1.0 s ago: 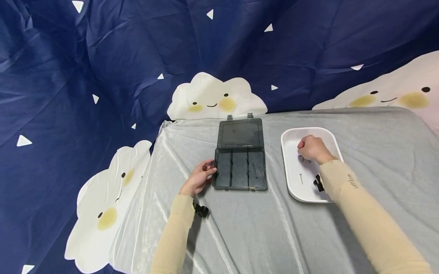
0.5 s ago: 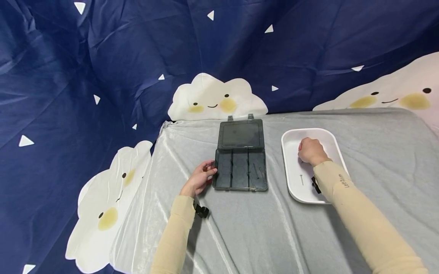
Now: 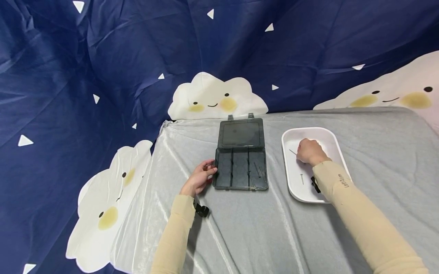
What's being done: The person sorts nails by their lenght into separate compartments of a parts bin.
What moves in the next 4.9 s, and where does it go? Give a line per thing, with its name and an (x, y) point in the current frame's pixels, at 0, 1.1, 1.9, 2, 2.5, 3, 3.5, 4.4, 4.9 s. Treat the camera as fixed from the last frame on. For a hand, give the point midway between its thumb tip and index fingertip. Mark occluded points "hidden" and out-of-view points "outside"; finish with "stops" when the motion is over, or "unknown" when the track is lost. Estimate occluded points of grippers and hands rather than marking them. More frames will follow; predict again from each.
long silver nail: (294, 152) (291, 157) (292, 154) (292, 153) (296, 149) (298, 147) (298, 144) (282, 147) (270, 149)
right hand: (305, 155) (299, 161) (300, 159) (300, 158) (302, 153) (303, 148) (303, 145) (287, 146) (274, 148)

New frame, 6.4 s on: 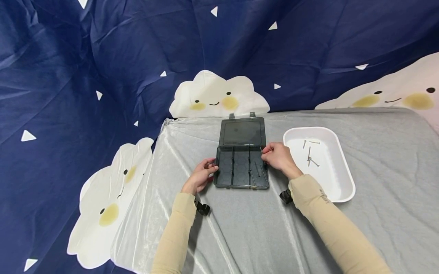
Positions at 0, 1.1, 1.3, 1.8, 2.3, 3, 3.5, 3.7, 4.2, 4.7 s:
short silver nail: (309, 162) (309, 162) (309, 162) (309, 162) (309, 162) hidden hidden hidden (316, 167) (325, 173)
right hand: (269, 155) (283, 142) (295, 139) (312, 143) (316, 150) (317, 156) (315, 159) (314, 159) (314, 159) (313, 152)

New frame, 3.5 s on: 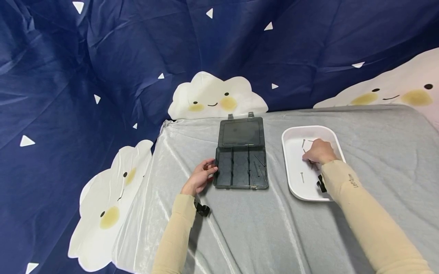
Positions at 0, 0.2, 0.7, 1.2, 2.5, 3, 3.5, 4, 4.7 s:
long silver nail: (305, 151) (305, 151) (306, 150) (308, 145) (299, 141) (289, 140) (272, 145) (262, 159) (259, 171)
short silver nail: hidden hidden (312, 166) (321, 174) stops
right hand: (314, 158) (312, 158) (313, 158) (312, 151) (303, 142) (294, 141) (278, 149) (267, 161) (265, 169)

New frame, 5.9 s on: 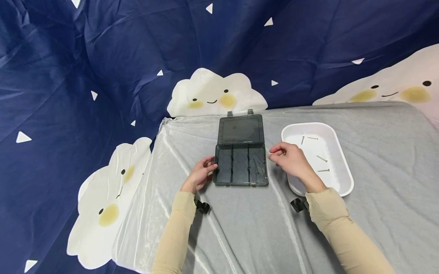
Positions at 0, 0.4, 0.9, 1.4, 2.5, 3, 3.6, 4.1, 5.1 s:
short silver nail: (302, 174) (302, 174) (302, 174) hidden hidden hidden (299, 173) (300, 167) (298, 149)
right hand: (276, 154) (290, 152) (302, 163) (306, 168) (306, 170) (304, 173) (305, 170) (307, 165) (297, 149)

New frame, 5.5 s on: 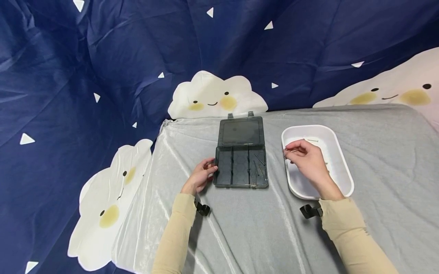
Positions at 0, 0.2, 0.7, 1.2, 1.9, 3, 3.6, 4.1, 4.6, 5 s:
short silver nail: (292, 150) (287, 150) (271, 154) (258, 159) (247, 169) (241, 179) stops
right hand: (290, 150) (287, 148) (271, 153) (258, 159) (251, 169) (253, 170) (265, 162) (294, 141) (309, 139) (308, 141)

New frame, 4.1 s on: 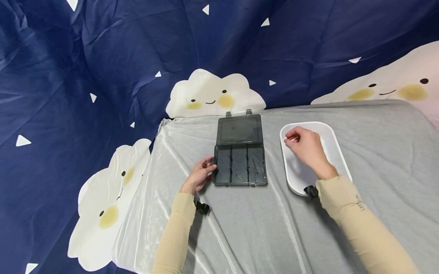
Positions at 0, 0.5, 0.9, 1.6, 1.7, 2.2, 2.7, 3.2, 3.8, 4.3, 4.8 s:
short silver nail: (301, 139) (301, 139) (300, 139) (292, 141) (291, 142) (288, 141) (286, 144) (287, 148) (292, 148) (295, 139) (292, 133)
right hand: (292, 139) (307, 136) (306, 138) (302, 144) (300, 144) (295, 142) (295, 146) (293, 150) (298, 149) (302, 139) (298, 133)

